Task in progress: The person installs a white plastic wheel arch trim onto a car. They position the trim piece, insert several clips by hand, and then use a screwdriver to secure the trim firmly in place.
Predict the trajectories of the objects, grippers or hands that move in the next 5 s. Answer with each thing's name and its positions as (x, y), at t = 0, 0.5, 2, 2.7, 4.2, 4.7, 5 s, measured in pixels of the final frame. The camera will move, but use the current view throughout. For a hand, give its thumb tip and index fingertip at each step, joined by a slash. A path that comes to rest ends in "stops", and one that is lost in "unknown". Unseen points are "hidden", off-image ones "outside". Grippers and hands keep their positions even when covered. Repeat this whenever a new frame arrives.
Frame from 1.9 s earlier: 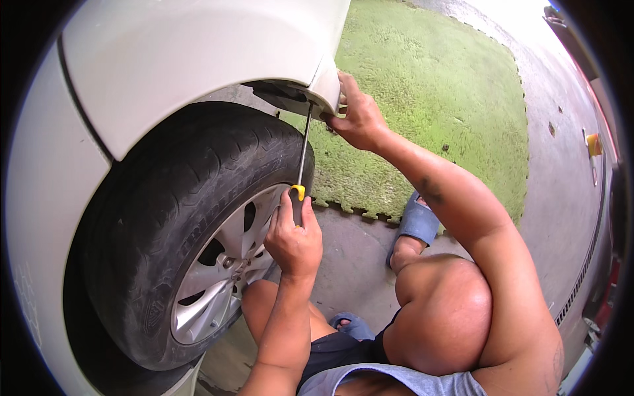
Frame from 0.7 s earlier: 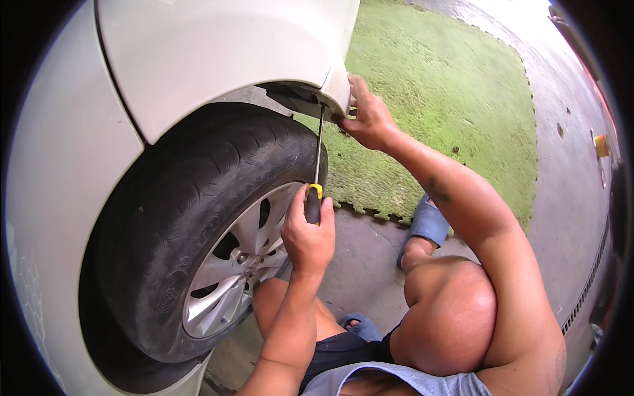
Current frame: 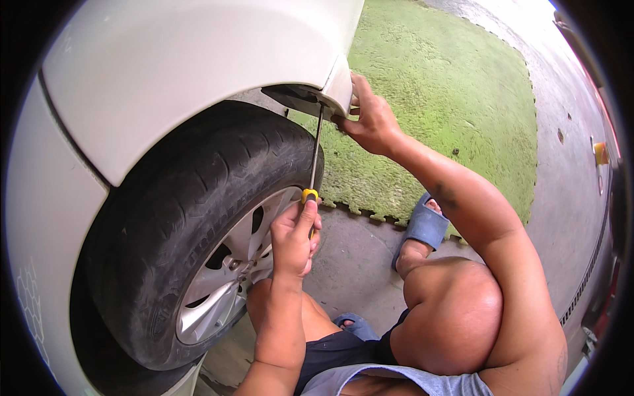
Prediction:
black and yellow screwdriver: (312, 183) (311, 187) (348, 244) (340, 259) (360, 255) (351, 250) (340, 236)
small dark screw: hidden hidden hidden hidden (412, 189) (401, 176) (361, 126)
left hand: (309, 201)/(319, 205) (321, 209)/(305, 203) (345, 264)/(340, 249) (334, 280)/(333, 270) (343, 286)/(348, 269) (338, 288)/(342, 268) (337, 278)/(325, 253)
right hand: (338, 118)/(347, 76) (327, 118)/(343, 74) (448, 271)/(456, 256) (466, 198)/(470, 192) (420, 192)/(406, 189) (409, 181)/(395, 175) (368, 133)/(357, 129)

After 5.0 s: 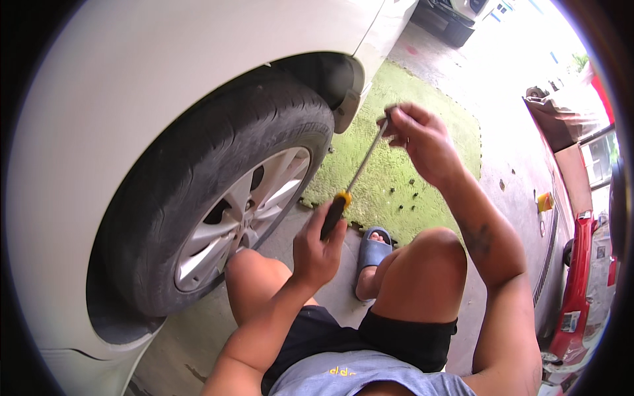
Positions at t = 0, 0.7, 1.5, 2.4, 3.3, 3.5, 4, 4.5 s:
black and yellow screwdriver: (350, 188) (338, 149) (332, 143) (333, 144) (424, 171) (440, 167) (425, 167) (357, 162)
small dark screw: (390, 110) (359, 50) (360, 55) hidden hidden hidden hidden (326, 153)
left hand: (342, 221)/(333, 204) (342, 182)/(328, 163) (333, 177)/(314, 155) (335, 203)/(323, 191) (319, 201)/(314, 201) (321, 238)/(311, 229) (339, 211)/(333, 212) (321, 158)/(323, 144)
right hand: (396, 111)/(385, 113) (362, 62)/(353, 63) (360, 66)/(351, 70) (334, 106)/(326, 105) (419, 138)/(414, 132) (444, 135)/(438, 128) (422, 137)/(415, 125) (369, 173)/(351, 155)

